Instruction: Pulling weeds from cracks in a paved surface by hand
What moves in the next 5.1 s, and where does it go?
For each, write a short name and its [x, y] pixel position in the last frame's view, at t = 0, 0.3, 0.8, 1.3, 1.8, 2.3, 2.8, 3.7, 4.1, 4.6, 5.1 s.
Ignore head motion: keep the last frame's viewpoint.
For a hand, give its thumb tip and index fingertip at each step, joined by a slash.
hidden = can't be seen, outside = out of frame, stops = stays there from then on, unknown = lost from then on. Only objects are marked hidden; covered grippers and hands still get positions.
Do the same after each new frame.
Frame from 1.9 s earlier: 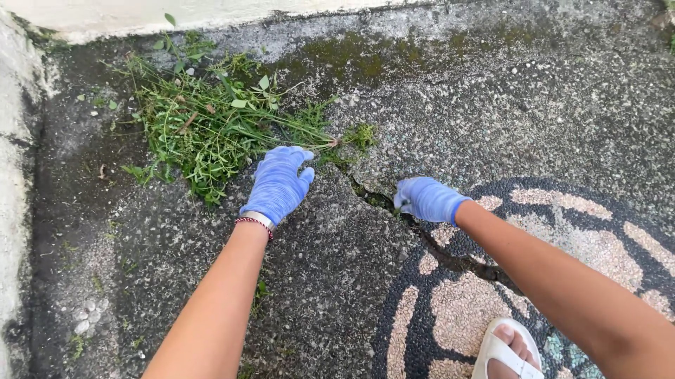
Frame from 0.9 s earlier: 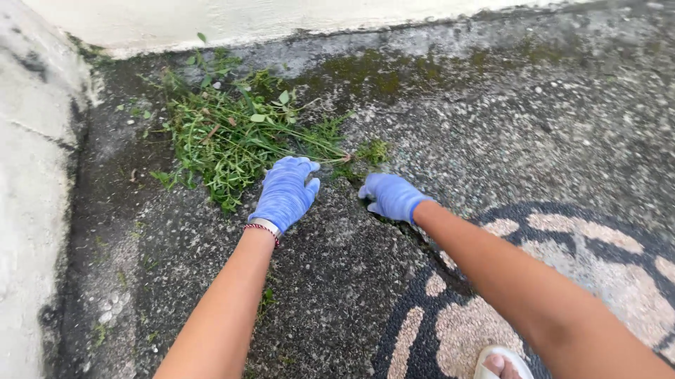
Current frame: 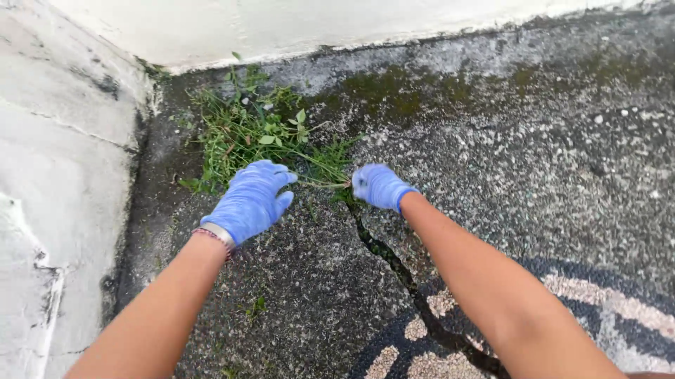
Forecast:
long-stemmed weed with root: [295, 160] [291, 164] [289, 159] [196, 151] [186, 142] stops
left hand: [290, 195]/[293, 179] [275, 188]/[275, 171] [289, 163]/[292, 151] [297, 149]/[300, 138] [314, 156]/[323, 148] [301, 209]/[300, 203] [310, 143]/[314, 142] [309, 141]/[312, 139] [309, 139]/[311, 140] [310, 139]/[311, 142] [318, 140]/[320, 141]
right hand: [353, 197]/[356, 188] [356, 201]/[357, 191] [341, 195]/[343, 163] [248, 212]/[267, 192] [325, 204]/[327, 196] [367, 200]/[359, 186] [370, 187]/[368, 178] [371, 184]/[374, 175] [361, 202]/[366, 196] [401, 173]/[404, 152] [326, 180]/[331, 147]

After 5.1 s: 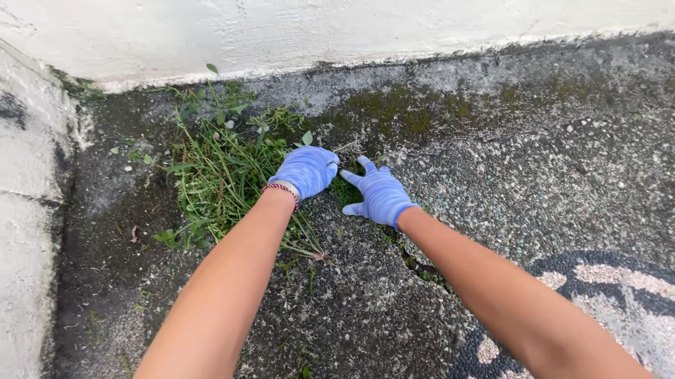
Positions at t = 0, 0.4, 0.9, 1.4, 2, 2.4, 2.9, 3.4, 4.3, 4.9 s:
small bushy green weed: [346, 189] [348, 186] [351, 190] [373, 190] [399, 171] stops
left hand: [335, 166]/[332, 167] [334, 163]/[331, 166] [338, 161]/[333, 164] [332, 161]/[328, 165] [336, 159]/[331, 163] [341, 161]/[337, 164] [341, 164]/[337, 165] [326, 159]/[324, 152] [299, 150]/[297, 154] [305, 147]/[301, 151]
right hand: [348, 210]/[346, 172] [355, 185]/[356, 180] [357, 197]/[362, 185] [382, 188]/[380, 181] [399, 166]/[396, 162] [370, 200]/[364, 191] [413, 187]/[411, 184] [353, 190]/[351, 157] [337, 174]/[332, 156] [346, 179]/[344, 175]

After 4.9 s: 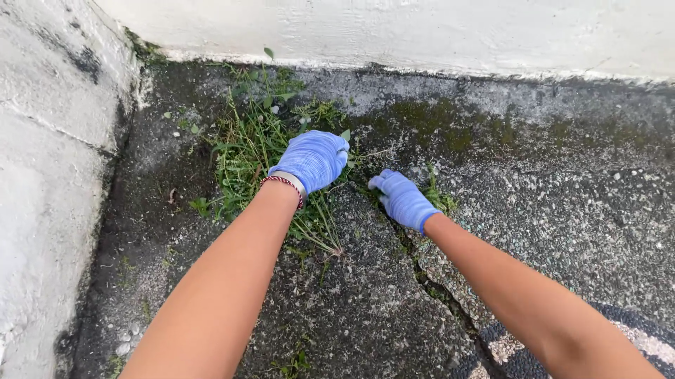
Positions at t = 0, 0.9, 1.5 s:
right hand: [376, 193]/[374, 188] [378, 204]/[373, 200] [371, 208]/[370, 195]

